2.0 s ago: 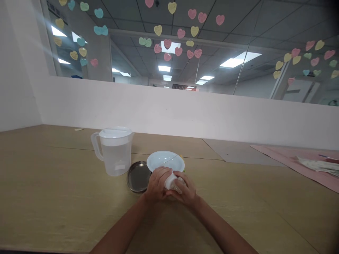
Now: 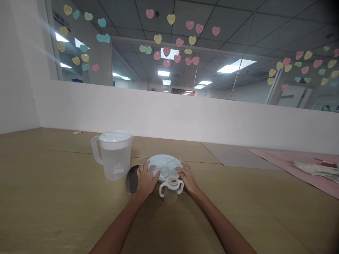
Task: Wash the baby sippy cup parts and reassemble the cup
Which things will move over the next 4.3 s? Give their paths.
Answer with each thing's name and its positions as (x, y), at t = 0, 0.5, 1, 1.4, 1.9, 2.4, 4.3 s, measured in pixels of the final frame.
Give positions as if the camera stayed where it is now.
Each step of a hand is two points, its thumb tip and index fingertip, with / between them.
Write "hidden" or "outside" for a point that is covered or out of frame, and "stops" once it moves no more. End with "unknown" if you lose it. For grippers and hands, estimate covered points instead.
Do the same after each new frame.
translucent plastic pitcher with lid: (115, 155) (123, 154) (130, 152) (135, 151) (134, 149) hidden hidden
right hand: (179, 172)/(174, 169) (184, 171)/(180, 176) (178, 178)/(180, 186) (178, 178)/(180, 186) (178, 178)/(180, 187) (179, 177)/(181, 187) (188, 168)/(185, 176)

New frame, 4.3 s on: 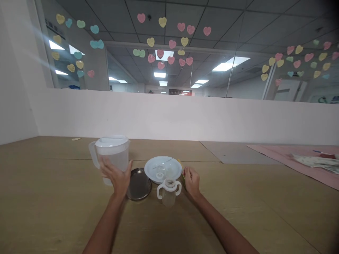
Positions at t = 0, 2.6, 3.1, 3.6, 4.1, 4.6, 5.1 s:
yellow sponge brush with green handle: hidden (185, 164) (178, 154) (166, 163) stops
thin straw with white weighted end: hidden (155, 171) (153, 167) (151, 167) (151, 165) (152, 162) (150, 161)
right hand: (187, 169)/(184, 176) (189, 171)/(190, 169) (184, 168)/(183, 165) (179, 175)/(177, 171) (180, 176)/(179, 172) (183, 174)/(181, 171) (183, 174)/(178, 170)

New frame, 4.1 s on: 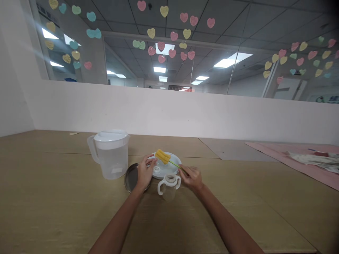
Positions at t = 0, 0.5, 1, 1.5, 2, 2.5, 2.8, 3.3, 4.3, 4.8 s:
thin straw with white weighted end: (151, 159) (152, 157) (150, 156) (149, 156) (138, 162) (136, 168) (134, 172) (131, 178) stops
left hand: (157, 161)/(155, 156) (151, 158)/(151, 155) (151, 157)/(146, 156) (150, 157)/(145, 155) (139, 154)/(135, 153) (139, 165)/(137, 161) (143, 168)/(142, 167) (162, 169)/(162, 172) (158, 166)/(156, 156) (162, 169)/(164, 158)
right hand: (180, 171)/(179, 167) (182, 169)/(180, 166) (182, 169)/(177, 165) (183, 170)/(179, 168) (185, 169)/(182, 168) (189, 165)/(184, 161) (187, 166)/(184, 163) (185, 168)/(182, 169) (188, 169)/(184, 167) (185, 168)/(185, 169)

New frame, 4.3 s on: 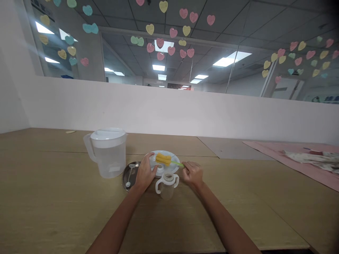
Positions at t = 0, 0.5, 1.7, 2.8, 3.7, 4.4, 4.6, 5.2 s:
yellow sponge brush with green handle: (168, 161) (168, 163) (170, 165) (170, 163) (170, 164) (170, 164) (171, 162) (176, 155)
clear dome cap: (153, 161) (158, 164) (158, 167) (140, 158) (137, 167) (137, 166) (137, 167) (136, 169)
left hand: (156, 165)/(154, 155) (159, 168)/(162, 157) (162, 169)/(164, 162) (144, 157)/(139, 152) (134, 161)/(131, 158) (139, 166)/(137, 159) (141, 162)/(142, 156) (167, 176)/(167, 178)
right hand: (186, 168)/(182, 166) (183, 166)/(183, 168) (185, 161)/(185, 164) (187, 161)/(187, 164) stops

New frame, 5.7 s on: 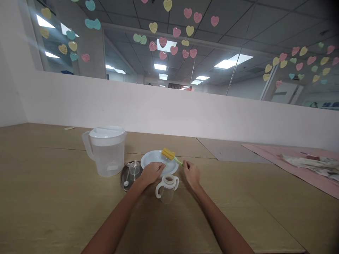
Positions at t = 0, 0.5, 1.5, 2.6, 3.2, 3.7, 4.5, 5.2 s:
yellow sponge brush with green handle: (172, 156) (173, 156) (167, 161) (170, 163) (165, 152) (154, 155) (153, 148) (164, 160)
white screw collar ring: hidden (161, 168) (154, 155) (140, 175) (138, 168) (155, 167) (156, 168) (158, 170)
left hand: (165, 167)/(165, 171) (160, 171)/(163, 170) (153, 160)/(150, 151) (141, 178)/(142, 172) (141, 168)/(139, 164) (158, 170)/(156, 167) (157, 165)/(157, 161) (156, 163)/(156, 162)
right hand: (185, 161)/(183, 167) (186, 161)/(183, 167) (182, 162)/(182, 173) (187, 162)/(187, 171) (175, 161)/(176, 160) (165, 163)/(168, 160) (166, 156)/(167, 156) (175, 160)/(180, 171)

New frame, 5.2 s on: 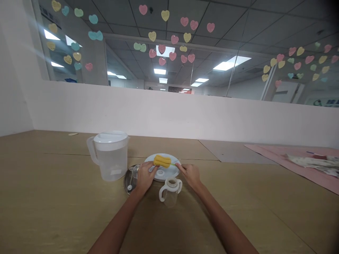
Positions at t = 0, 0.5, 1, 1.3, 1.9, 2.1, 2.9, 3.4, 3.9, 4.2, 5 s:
yellow sponge brush with green handle: (167, 162) (171, 161) (173, 160) (172, 160) (173, 160) (173, 161) (173, 161) (170, 170) (166, 169) (165, 169) (168, 165)
white screw collar ring: (160, 173) (160, 173) (160, 173) (160, 173) (160, 173) (160, 173) (160, 173) (160, 173) (154, 173) (150, 171) (139, 170)
translucent silicone spout: (151, 168) (150, 167) (141, 168) (141, 172) hidden hidden hidden hidden hidden hidden hidden
left hand: (158, 166)/(159, 165) (156, 164)/(155, 165) (143, 170)/(142, 166) (144, 172)/(144, 168) (142, 173)/(144, 172) (143, 172)/(146, 172) (140, 176)/(144, 177) (151, 173)/(154, 173) (153, 173)/(151, 171) (152, 174)/(151, 165) (141, 169)/(139, 171)
right hand: (177, 162)/(183, 174) (182, 164)/(188, 173) (183, 164)/(188, 173) (183, 164)/(188, 174) (184, 164)/(188, 174) (183, 163)/(189, 173) (185, 164)/(190, 172) (180, 168)/(186, 173) (178, 167)/(181, 171) (177, 170)/(180, 172) (181, 167)/(183, 171)

